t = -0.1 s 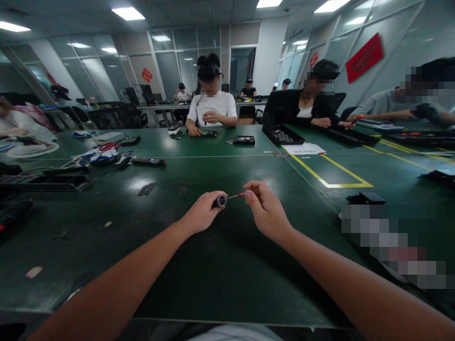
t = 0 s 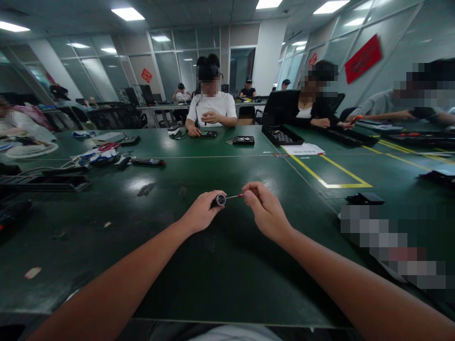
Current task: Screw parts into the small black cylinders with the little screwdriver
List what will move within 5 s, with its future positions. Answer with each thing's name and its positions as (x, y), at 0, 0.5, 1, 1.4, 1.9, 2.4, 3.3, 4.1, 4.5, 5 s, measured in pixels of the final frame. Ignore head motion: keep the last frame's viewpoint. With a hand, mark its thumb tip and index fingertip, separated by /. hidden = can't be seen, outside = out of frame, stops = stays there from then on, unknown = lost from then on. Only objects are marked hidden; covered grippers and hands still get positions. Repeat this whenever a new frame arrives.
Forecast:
small red-handled screwdriver: (242, 194) (242, 199) (243, 196) (242, 198) (252, 191) (247, 190) (244, 197) (242, 196) (241, 193) (248, 190)
right hand: (247, 191)/(242, 192) (242, 194)/(238, 197) (243, 194)/(239, 195) (242, 195)/(238, 197) (260, 178)/(256, 187) (254, 182)/(249, 185) (247, 190)/(243, 189) (246, 191)/(245, 194) (243, 192)/(243, 189) (259, 177)/(254, 183)

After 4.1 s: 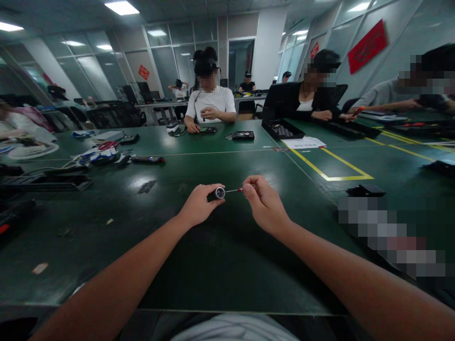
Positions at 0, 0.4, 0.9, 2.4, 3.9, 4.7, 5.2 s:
right hand: (245, 184)/(244, 188) (242, 186)/(242, 182) (258, 171)/(253, 177) (243, 185)/(238, 190) (243, 187)/(238, 187) (252, 174)/(248, 182) (248, 176)/(245, 182)

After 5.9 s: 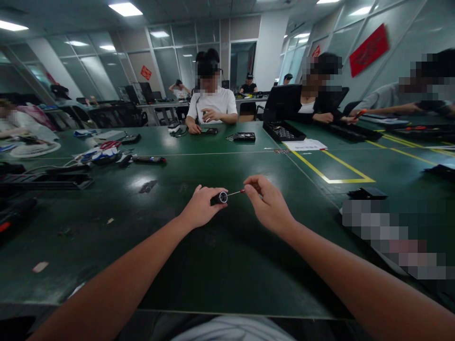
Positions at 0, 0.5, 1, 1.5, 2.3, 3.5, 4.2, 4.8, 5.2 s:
small red-handled screwdriver: (243, 190) (242, 189) (242, 189) (247, 185) (243, 191) (252, 187) (246, 186) (245, 191) (243, 190)
right hand: (246, 185)/(243, 185) (244, 185)/(242, 185) (248, 180)/(244, 185) (253, 174)/(249, 181) (249, 183)/(243, 182) (259, 172)/(257, 180) (251, 177)/(248, 182) (254, 177)/(246, 189) (249, 182)/(244, 187)

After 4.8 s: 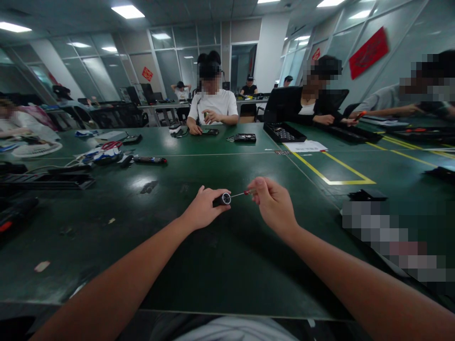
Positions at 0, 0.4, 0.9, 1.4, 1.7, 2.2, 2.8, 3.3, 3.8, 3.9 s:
right hand: (255, 178)/(248, 190) (250, 183)/(245, 188) (256, 176)/(250, 183) (253, 176)/(249, 182) (251, 180)/(247, 183) (246, 188)/(241, 186) (245, 191)/(240, 188) (246, 188)/(241, 185) (261, 173)/(255, 184) (261, 173)/(257, 183)

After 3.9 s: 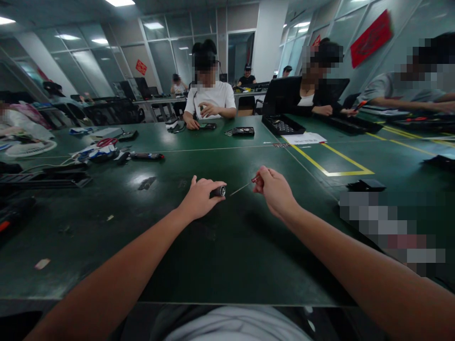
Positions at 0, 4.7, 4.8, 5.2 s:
small black cylinder with silver rim: (218, 191) hidden (55, 198) (139, 175)
small red-handled screwdriver: (251, 181) (243, 187) stops
right hand: (259, 167)/(255, 177) (241, 179)/(242, 184) (241, 179)/(243, 184) (244, 176)/(246, 182)

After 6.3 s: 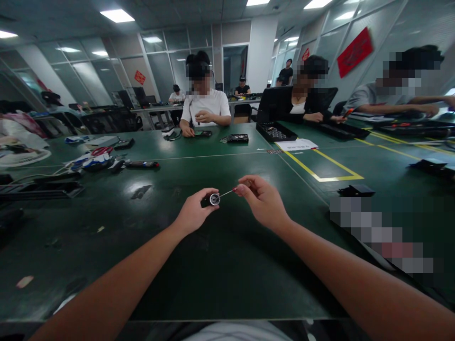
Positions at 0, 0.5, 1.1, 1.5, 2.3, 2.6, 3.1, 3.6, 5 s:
small red-handled screwdriver: (235, 189) (236, 188) (232, 198) (233, 195) (235, 197) (235, 195) (235, 197) (235, 200) (238, 189)
right hand: (238, 186)/(237, 183) (239, 186)/(238, 183) (235, 196)/(233, 190) (238, 195)/(230, 187) (237, 192)/(230, 186) (240, 193)/(234, 186) (237, 197)/(230, 184) (235, 198)/(231, 190) (241, 183)/(239, 185)

